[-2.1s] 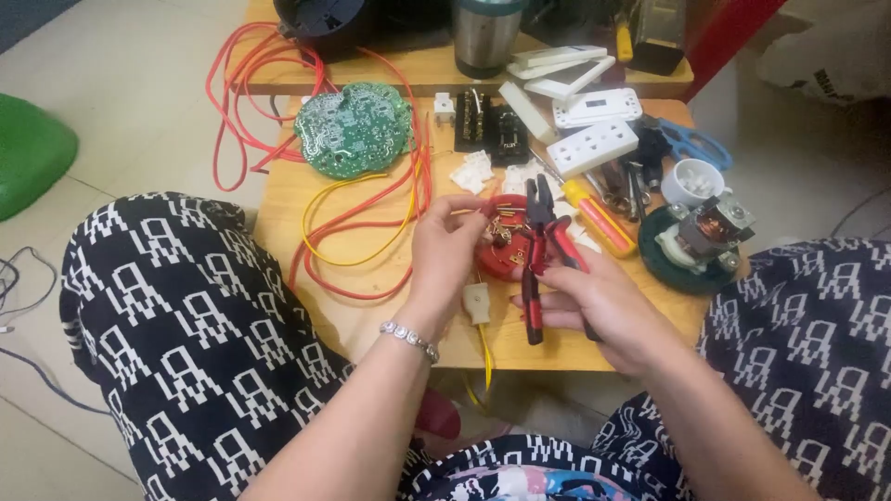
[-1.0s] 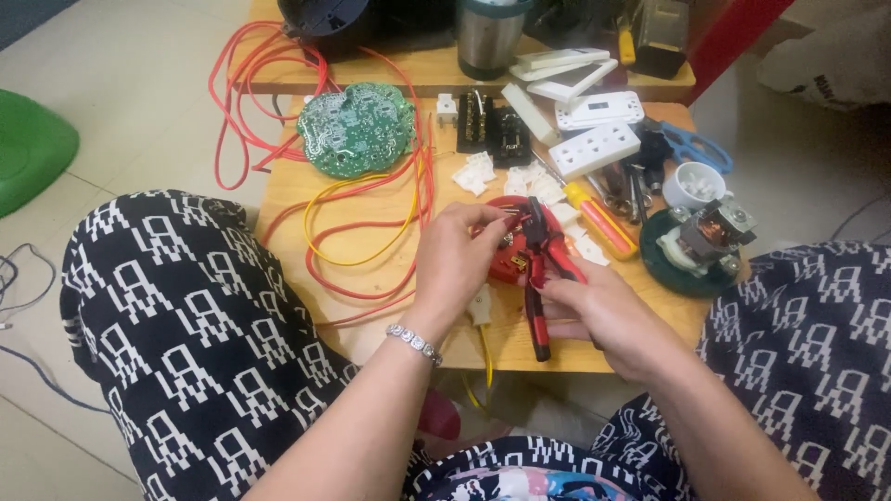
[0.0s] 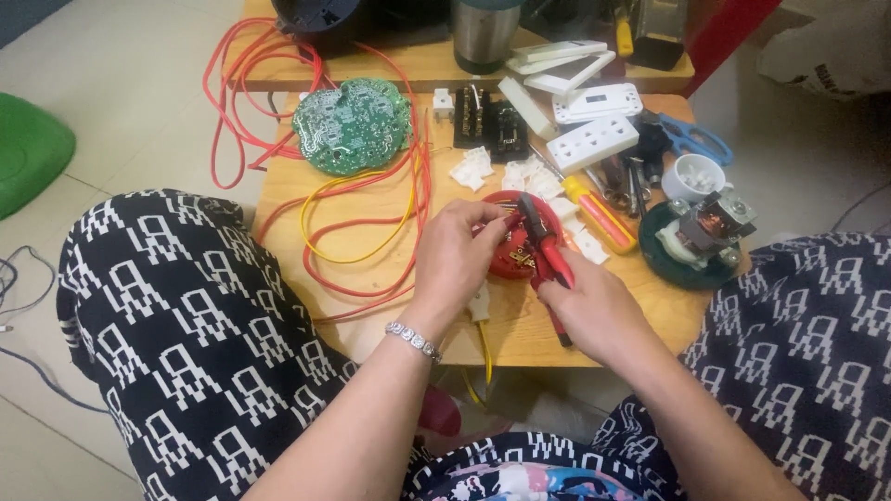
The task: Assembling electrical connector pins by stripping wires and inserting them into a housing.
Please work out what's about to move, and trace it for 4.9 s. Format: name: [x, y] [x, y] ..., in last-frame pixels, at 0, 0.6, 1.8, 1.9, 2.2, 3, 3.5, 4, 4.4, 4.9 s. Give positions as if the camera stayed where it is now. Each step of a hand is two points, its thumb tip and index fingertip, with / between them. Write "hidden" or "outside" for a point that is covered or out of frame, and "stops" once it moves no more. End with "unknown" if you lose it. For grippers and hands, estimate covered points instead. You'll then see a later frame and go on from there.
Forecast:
right hand: [537, 293]/[541, 278] [541, 292]/[542, 299] [537, 286]/[533, 289] [535, 285]/[530, 290] [537, 280]/[529, 272] [543, 282]/[535, 287] [543, 289]/[543, 288] [537, 289]/[536, 298] [541, 287]/[535, 292] [543, 277]/[535, 279]

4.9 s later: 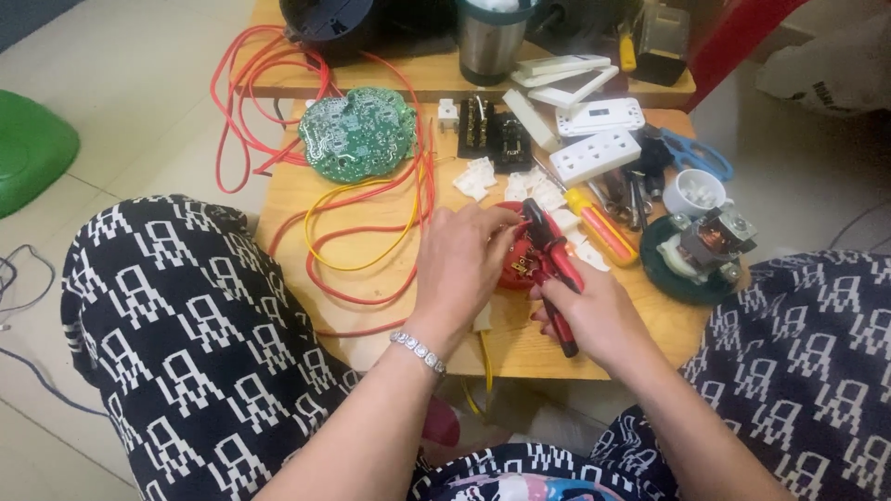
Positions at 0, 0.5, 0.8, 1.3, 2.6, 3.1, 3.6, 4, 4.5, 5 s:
left hand: [509, 236]/[517, 228] [503, 228]/[512, 225] [504, 228]/[508, 238] [501, 231]/[512, 251] [496, 243]/[510, 260] [504, 236]/[515, 253] [506, 237]/[516, 253] [504, 239]/[515, 255] [502, 237]/[513, 242] [502, 235]/[509, 231]

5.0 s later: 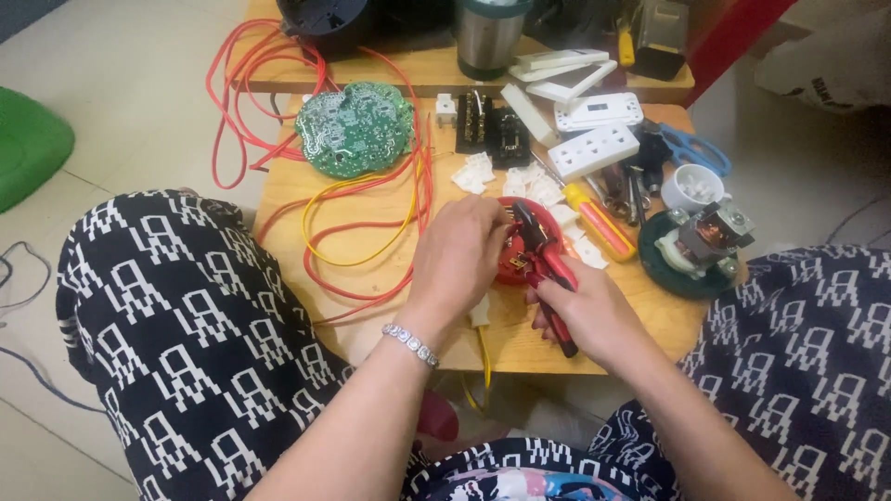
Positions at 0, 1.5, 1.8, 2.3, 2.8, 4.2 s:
red and black pliers: [546, 266] [546, 267] [543, 262] [543, 261] [536, 261] [526, 270]
right hand: [537, 288]/[530, 292] [538, 292]/[529, 289] [538, 277]/[526, 275] [532, 286]/[528, 285] [530, 274]/[521, 275] [518, 288]/[507, 282]

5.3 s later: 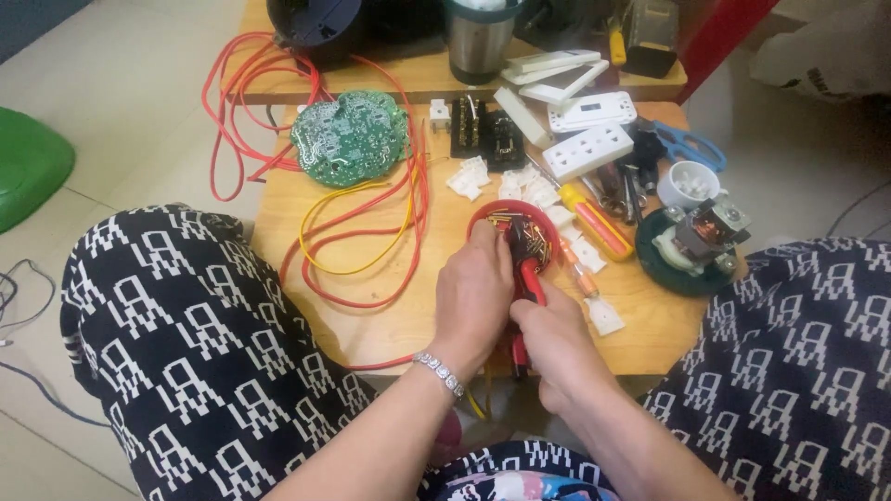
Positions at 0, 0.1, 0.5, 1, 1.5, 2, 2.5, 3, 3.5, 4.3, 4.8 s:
red and black pliers: [525, 281] [526, 280] [526, 279] [521, 278] [512, 253] [518, 259] [539, 275] [555, 282] [552, 287] [603, 232] [577, 234]
left hand: [502, 240]/[497, 255] [503, 240]/[498, 256] [503, 242]/[496, 248] [504, 241]/[495, 252] [480, 218]/[484, 230] [468, 220]/[479, 238] [443, 215]/[458, 224] [451, 209]/[466, 215] [451, 211]/[466, 217] [453, 214]/[468, 220] [458, 219]/[467, 228]
right hand: [510, 309]/[504, 284] [511, 309]/[506, 282] [522, 309]/[504, 286] [523, 307]/[504, 287] [522, 278]/[516, 262] [520, 273]/[510, 256] [560, 269]/[534, 266] [588, 252]/[557, 252] [590, 250]/[554, 254] [601, 254]/[613, 213] [580, 270]/[620, 204]

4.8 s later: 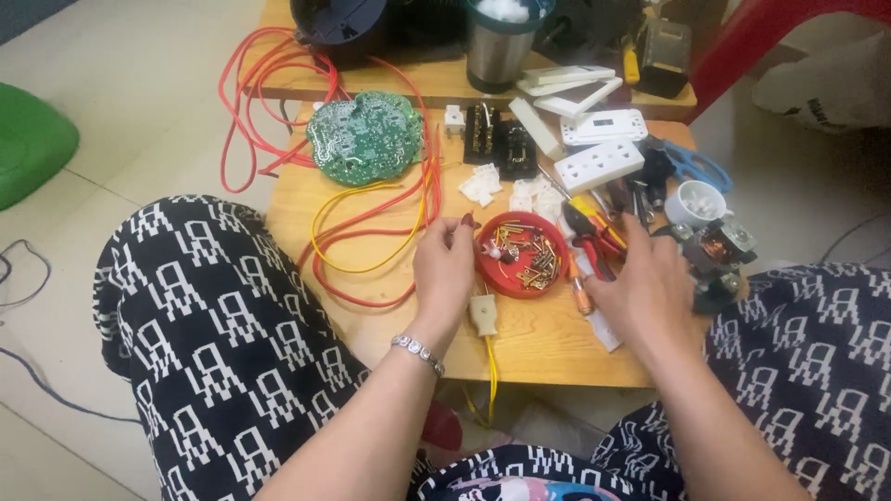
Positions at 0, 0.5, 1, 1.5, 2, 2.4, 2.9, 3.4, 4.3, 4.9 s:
red and black pliers: [594, 244] [596, 214] [592, 220] [585, 221] stops
left hand: [469, 222]/[477, 231] [466, 224]/[473, 230] [460, 226]/[472, 220] [505, 242]/[515, 240] [510, 253]/[520, 258] [511, 261]/[524, 255] [513, 258]/[522, 253] [510, 253]/[520, 253] [518, 258]/[524, 251] [513, 248]/[518, 243]
right hand: [584, 278]/[626, 216] [574, 255]/[618, 224] [574, 265]/[621, 235] [597, 242]/[608, 207] [547, 265]/[538, 250] [553, 259]/[545, 268] [547, 251]/[543, 262] [548, 264]/[538, 260] [555, 251]/[546, 276] [563, 236]/[557, 247]

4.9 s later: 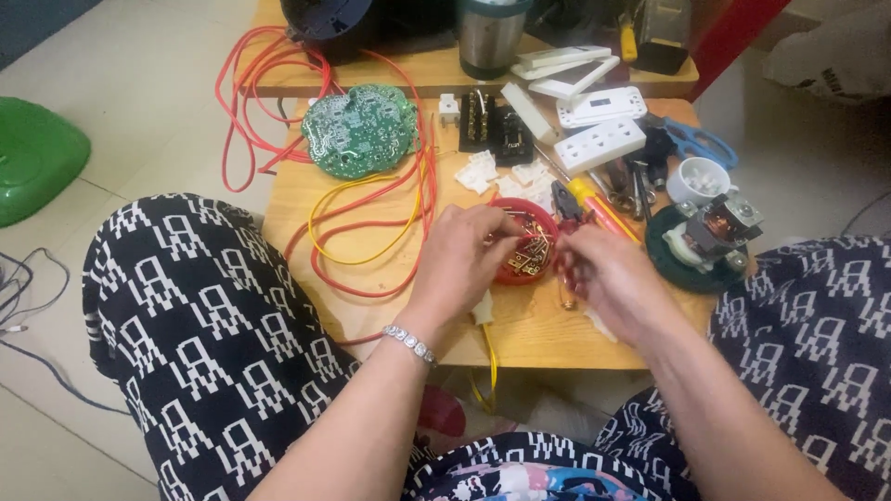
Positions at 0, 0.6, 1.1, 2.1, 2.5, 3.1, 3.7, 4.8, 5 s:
red and black pliers: [571, 218] [571, 218] [571, 218] [605, 220] [557, 233] [542, 235] [544, 231] [551, 246] [551, 245]
left hand: [512, 245]/[517, 239] [510, 246]/[517, 240] [491, 242]/[502, 233] [484, 218]/[493, 208] [481, 205]/[488, 197] [484, 210]/[489, 198] [496, 214]/[504, 206] [500, 217]/[515, 211] [501, 221]/[515, 215]
right hand: [564, 231]/[559, 242] [561, 244]/[548, 232] [613, 258]/[627, 253] [585, 244]/[579, 235] [558, 269]/[552, 250] [538, 276]/[541, 241] [548, 275]/[546, 248] [544, 273]/[537, 267] [542, 267]/[545, 275]

